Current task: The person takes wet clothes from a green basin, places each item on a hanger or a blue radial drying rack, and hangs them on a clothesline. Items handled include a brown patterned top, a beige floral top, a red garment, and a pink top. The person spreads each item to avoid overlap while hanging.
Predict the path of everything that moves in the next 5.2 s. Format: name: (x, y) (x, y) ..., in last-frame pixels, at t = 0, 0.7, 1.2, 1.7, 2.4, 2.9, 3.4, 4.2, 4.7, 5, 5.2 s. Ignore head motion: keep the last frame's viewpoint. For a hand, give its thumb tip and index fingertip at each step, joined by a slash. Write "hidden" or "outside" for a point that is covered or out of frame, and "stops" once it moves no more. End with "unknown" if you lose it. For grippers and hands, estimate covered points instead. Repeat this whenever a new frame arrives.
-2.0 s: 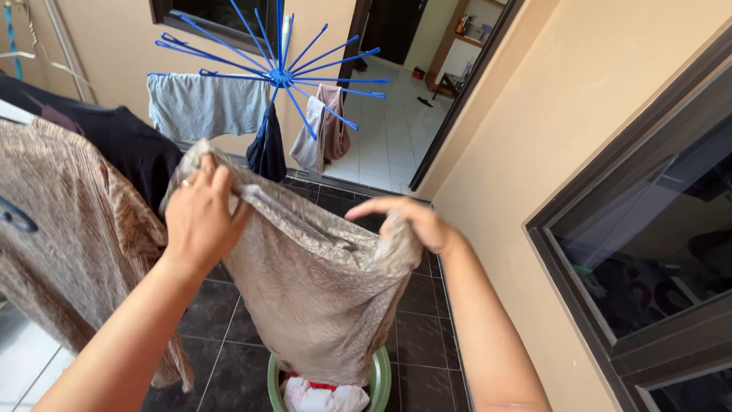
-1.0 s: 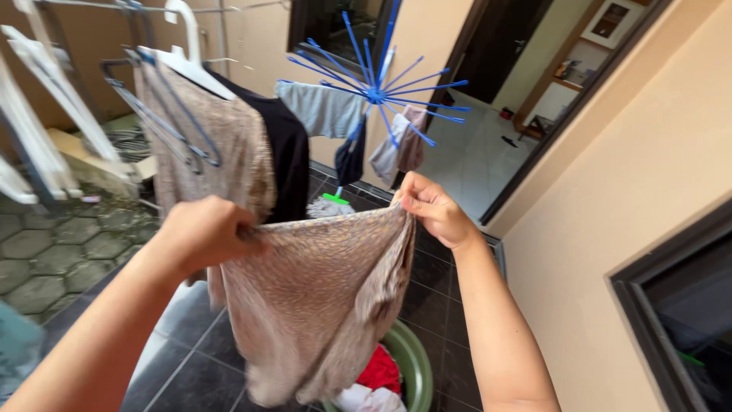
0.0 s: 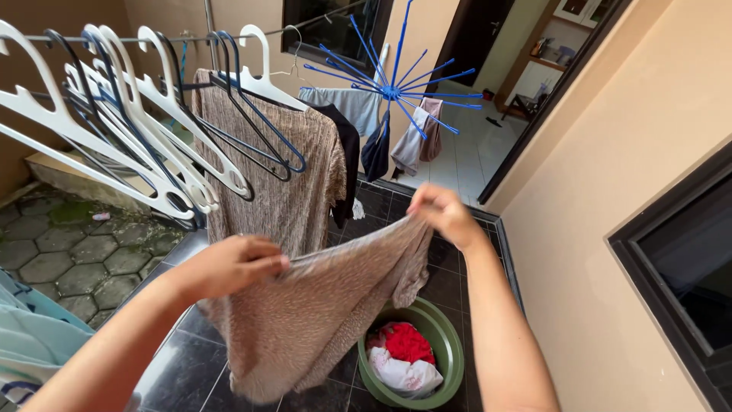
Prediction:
beige floral top: (315, 309) (327, 303) (216, 339) (142, 348) (164, 335) (229, 329) (383, 341) (510, 380) (497, 367) (478, 362) (465, 360)
white plastic hanger: (71, 135) (71, 135) (66, 129) (70, 124) (58, 91) (195, 141) (537, 119) outside (656, 217) (537, 226) (517, 266)
left hand: (279, 259)/(274, 267) (249, 270)/(264, 255) (169, 293)/(208, 250) (82, 303)/(120, 249) (74, 280)/(118, 231) (152, 255)/(192, 236) (322, 263)/(337, 274) (427, 288)/(464, 254) (433, 287)/(465, 235) (416, 260)/(450, 249) (416, 255)/(440, 249)
right hand: (416, 202)/(422, 209) (350, 217)/(367, 223) (182, 193)/(181, 185) (131, 174)/(150, 153) (126, 154)/(142, 151) (275, 201)/(277, 201) (493, 205)/(487, 203) (652, 297)/(644, 292) (596, 296)/(594, 288) (554, 303)/(560, 306) (550, 309)/(554, 308)

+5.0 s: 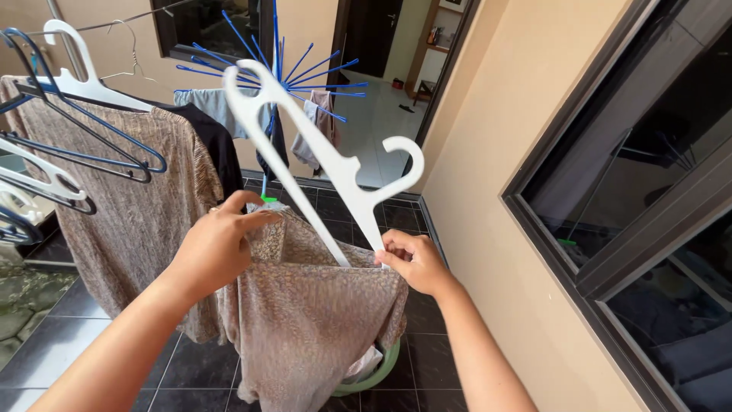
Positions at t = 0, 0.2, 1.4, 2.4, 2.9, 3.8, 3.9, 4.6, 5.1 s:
beige floral top: (311, 320) (300, 322) (319, 341) (312, 328) (313, 339) (257, 341) (256, 342) (273, 347) (293, 345)
white plastic hanger: (349, 189) (342, 228) (352, 233) (364, 234) (336, 223) (270, 215) (264, 215) (269, 231) (310, 240)
left hand: (236, 241)/(274, 224) (236, 236)/(264, 226) (263, 240)/(274, 241) (218, 225)/(243, 189) (235, 209)/(267, 195) (157, 174)/(164, 221) (146, 171)/(152, 219) (163, 193)/(166, 237) (212, 211)/(228, 254)
right hand: (376, 253)/(381, 254) (376, 260)/(380, 258) (377, 246)/(382, 260) (387, 257)/(382, 262) (359, 240)/(361, 249) (364, 313)/(356, 307) (366, 313)/(360, 307) (358, 278)/(353, 281) (376, 245)/(324, 235)

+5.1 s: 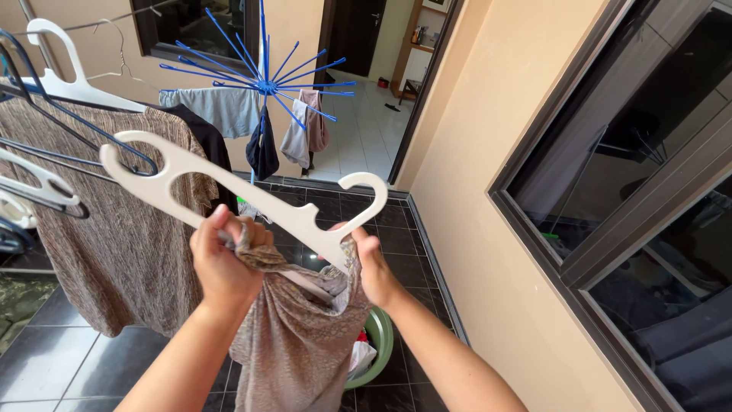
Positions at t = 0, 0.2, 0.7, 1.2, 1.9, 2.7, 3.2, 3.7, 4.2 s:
beige floral top: (297, 338) (310, 337) (310, 315) (308, 328) (336, 337) (316, 344) (307, 352) (283, 341) (279, 326)
white plastic hanger: (311, 235) (324, 234) (368, 227) (360, 249) (372, 260) (356, 256) (338, 254) (281, 237) (291, 237)
left hand: (214, 207)/(230, 250) (246, 210)/(264, 235) (238, 247)/(253, 202) (216, 236)/(237, 230) (233, 234)/(254, 220) (269, 260)/(247, 257) (290, 262)/(252, 262) (230, 239)/(175, 258) (243, 246)/(196, 259)
right hand: (377, 238)/(323, 230) (331, 249)/(326, 241) (379, 238)/(379, 244) (380, 262)/(382, 269) (386, 275)/(380, 271) (376, 261)/(380, 267) (373, 276)/(369, 249) (423, 256)/(400, 235) (395, 243)/(388, 217)

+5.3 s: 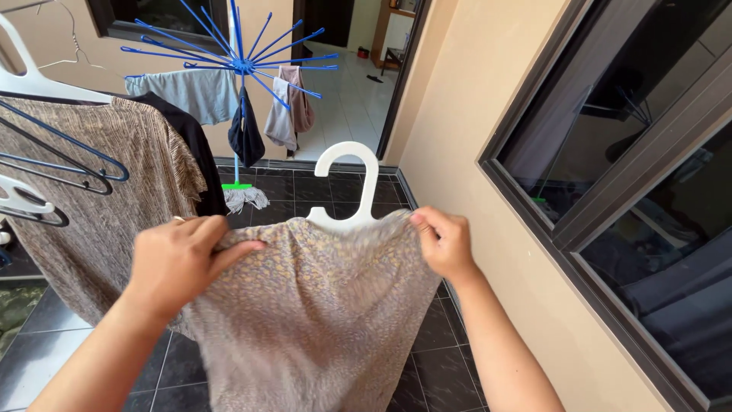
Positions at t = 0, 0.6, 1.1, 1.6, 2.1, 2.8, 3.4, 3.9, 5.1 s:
beige floral top: (315, 315) (290, 305) (298, 296) (303, 296) (370, 260) (437, 177) (404, 121) (427, 95) (401, 58)
white plastic hanger: (343, 220) (340, 203) (341, 193) (339, 193) (420, 170) (450, 100) (430, 63) (448, 41) (407, 9)
left hand: (257, 245)/(215, 242) (211, 239)/(181, 232) (174, 236)/(187, 232) (240, 223)/(219, 183) (345, 179)/(322, 180) (382, 125)/(364, 125) (375, 87)/(362, 82) (393, 68)/(385, 58) (380, 40)/(375, 27)
right hand: (414, 218)/(410, 222) (386, 231)/(404, 226) (387, 223)/(410, 210) (383, 224)/(410, 219) (455, 214)/(470, 208) (490, 158)/(494, 137) (446, 94)/(452, 94) (463, 67)/(469, 65) (421, 27)/(426, 25)

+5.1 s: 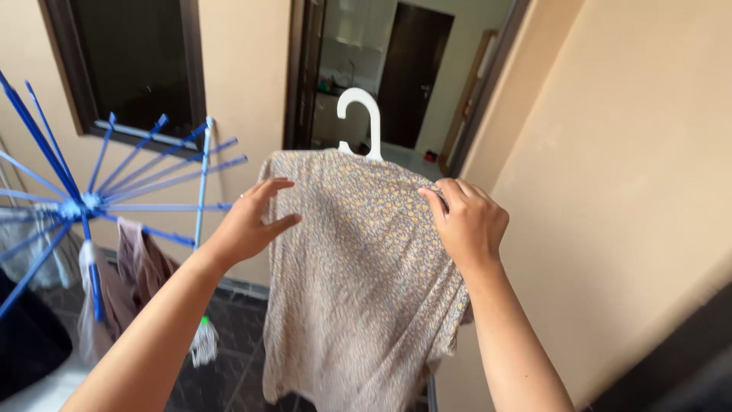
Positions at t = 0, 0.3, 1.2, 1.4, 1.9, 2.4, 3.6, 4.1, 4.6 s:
beige floral top: (355, 275) (340, 228) (287, 137) (274, 128) (261, 136) (259, 139) (234, 128) stops
white plastic hanger: (361, 151) (330, 115) (275, 41) (264, 26) (256, 32) (256, 40) (236, 45) hidden hidden
left hand: (298, 220)/(293, 183) (273, 168)/(268, 145) (272, 102)/(264, 83) (270, 95)/(261, 75) (263, 94)/(255, 78) (261, 105)/(253, 87) (196, 115)/(193, 104) (111, 300)/(84, 272) outside
right hand: (424, 192)/(442, 187) (378, 148)/(390, 144) (303, 60)/(311, 60) (295, 43)/(298, 42) (281, 53)/(286, 51) (280, 67)/(289, 64) (217, 133)/(220, 112) (140, 289)/(111, 253) outside

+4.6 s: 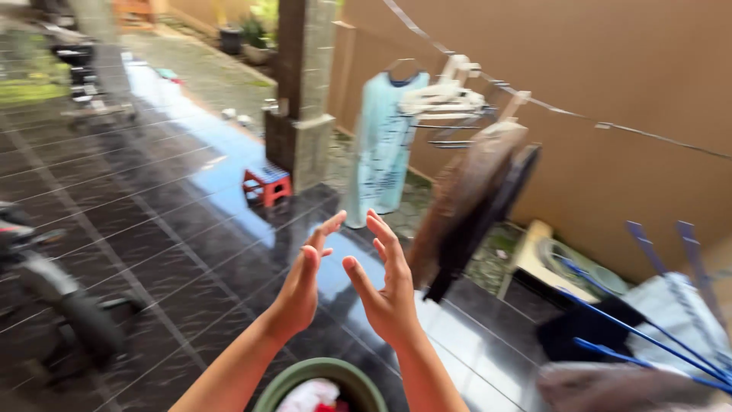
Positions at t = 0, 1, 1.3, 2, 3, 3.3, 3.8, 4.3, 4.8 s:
red garment: (328, 406) (328, 406) (328, 406) (328, 406) (328, 406) (328, 406) outside outside (321, 342)
left hand: (309, 248)/(344, 217) (270, 139)/(314, 143) (313, 156)/(356, 172) (370, 247)/(398, 276) (363, 276)/(362, 309) (345, 320)/(342, 344) (332, 365)/(325, 382) (318, 371)/(324, 378) (331, 334)/(339, 337)
right hand: (346, 264)/(365, 221) (302, 164)/(323, 151) (328, 182)/(355, 177) (368, 285)/(395, 290) (344, 307)/(357, 323) (323, 357)/(331, 372) (304, 398)/(312, 402) (306, 404)/outside (330, 343)/(341, 355)

